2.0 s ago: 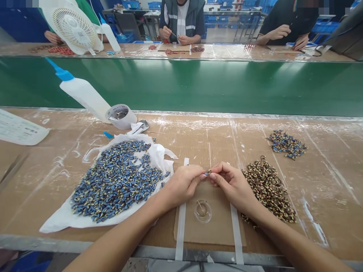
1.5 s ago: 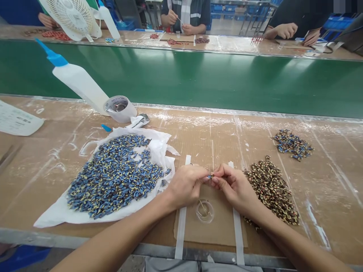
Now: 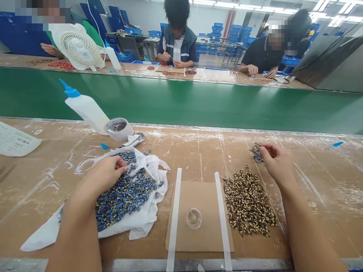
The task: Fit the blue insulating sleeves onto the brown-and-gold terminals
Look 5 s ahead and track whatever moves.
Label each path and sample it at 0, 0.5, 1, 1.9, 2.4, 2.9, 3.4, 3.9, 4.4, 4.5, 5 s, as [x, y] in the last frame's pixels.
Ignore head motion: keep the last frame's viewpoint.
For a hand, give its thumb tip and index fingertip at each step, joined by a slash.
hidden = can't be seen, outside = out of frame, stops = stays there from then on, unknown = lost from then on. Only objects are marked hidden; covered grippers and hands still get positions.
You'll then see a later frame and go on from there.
crumpled white wad with dark patch: [135, 140] [135, 140] [135, 140] [138, 141] [153, 153] [163, 156] [160, 154] stops
left hand: [127, 168]/[124, 170] [126, 167]/[125, 169] [129, 164]/[126, 164] [136, 145]/[137, 135] [151, 158]/[154, 148] [165, 161]/[165, 152] [143, 148]/[144, 147] [139, 161]/[145, 158] [141, 160]/[150, 157] [143, 160]/[150, 157] [144, 158]/[147, 158]
right hand: [261, 148]/[259, 147] [234, 163]/[232, 161] [230, 166]/[228, 165] [225, 169]/[223, 169] [225, 169]/[223, 170] [223, 171]/[220, 173] stops

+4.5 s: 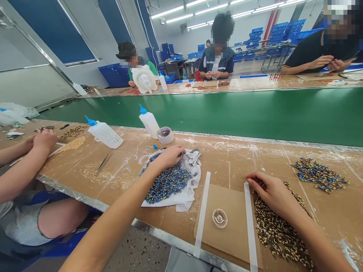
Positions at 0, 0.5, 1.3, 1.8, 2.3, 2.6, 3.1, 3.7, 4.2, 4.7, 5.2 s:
crumpled white wad with dark patch: [194, 155] [194, 155] [194, 155] [194, 155] [193, 157] [213, 151] stops
white cloth holding blue sleeves: [167, 180] [167, 180] [164, 180] [159, 180] [153, 179] [150, 175] [146, 177] [144, 179] [149, 179] [153, 173] [156, 174]
left hand: [180, 157]/[186, 156] [181, 156]/[183, 156] [174, 155]/[174, 156] [177, 158]/[185, 145] [176, 153]/[177, 150] [173, 152]/[173, 153] [165, 158]/[166, 160] [158, 167]/[161, 170] [172, 163]/[182, 151] [183, 154]/[187, 150] [188, 153]/[189, 153]
right hand: [250, 180]/[246, 181] [251, 180]/[247, 182] [250, 180]/[247, 181] [212, 165]/[207, 159] [190, 163]/[184, 153] [208, 153]/[204, 145] [181, 161]/[179, 150] [183, 169]/[177, 168] [181, 173]/[179, 173] [184, 168]/[184, 168] [187, 161]/[188, 162]

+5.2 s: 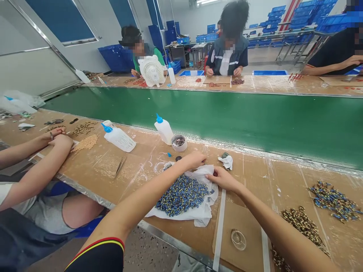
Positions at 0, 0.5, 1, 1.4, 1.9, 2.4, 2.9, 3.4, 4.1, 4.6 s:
left hand: [203, 164]/[204, 163] [203, 160]/[202, 156] [182, 187]/[182, 187] [197, 164]/[197, 162] [214, 167]/[212, 165] [187, 183]/[191, 183] [194, 196]/[192, 183] [204, 195]/[204, 187] [207, 195]/[207, 184] [198, 189]/[200, 181]

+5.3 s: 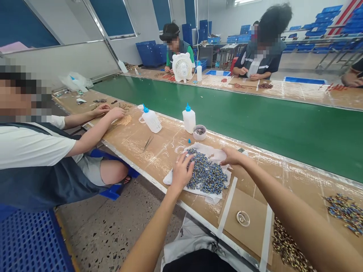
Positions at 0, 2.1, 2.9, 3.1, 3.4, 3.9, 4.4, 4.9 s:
white cloth holding blue sleeves: [202, 172] [209, 177] [203, 178] [204, 179] [205, 180] [208, 179] [208, 178] [208, 175]
left hand: [191, 164]/[192, 157] [193, 181]/[196, 177] [174, 187]/[176, 181] [178, 187]/[174, 180] [184, 189]/[183, 183] [188, 188]/[191, 185] [186, 183]/[186, 184] [179, 189]/[182, 187]

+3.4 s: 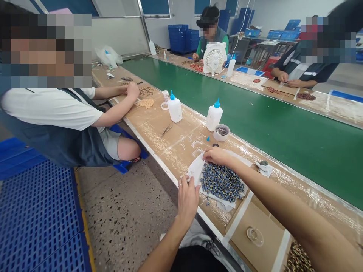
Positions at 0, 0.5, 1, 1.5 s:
left hand: [197, 185]/[197, 178] [202, 185]/[206, 183] [202, 180]/[201, 181] [194, 184]/[196, 183]
right hand: [205, 161]/[204, 158] [210, 161]/[209, 158] [209, 159]/[208, 156] [209, 154]/[209, 153]

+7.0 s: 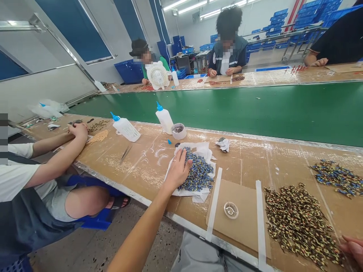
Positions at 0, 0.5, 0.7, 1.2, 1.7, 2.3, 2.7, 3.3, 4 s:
small blue sleeve: hidden hidden hidden hidden [198, 158] [238, 169] [239, 172] stops
thin wooden toothpick: hidden hidden hidden hidden hidden [229, 197] [229, 199] [230, 199] [244, 171]
left hand: [192, 161]/[187, 151] [193, 162]/[189, 151] [195, 164]/[193, 153] [201, 170]/[201, 170] [200, 160]/[200, 162] [237, 167]/[238, 166] [240, 172]/[240, 172] [239, 174]/[241, 175] [240, 178]/[242, 178]

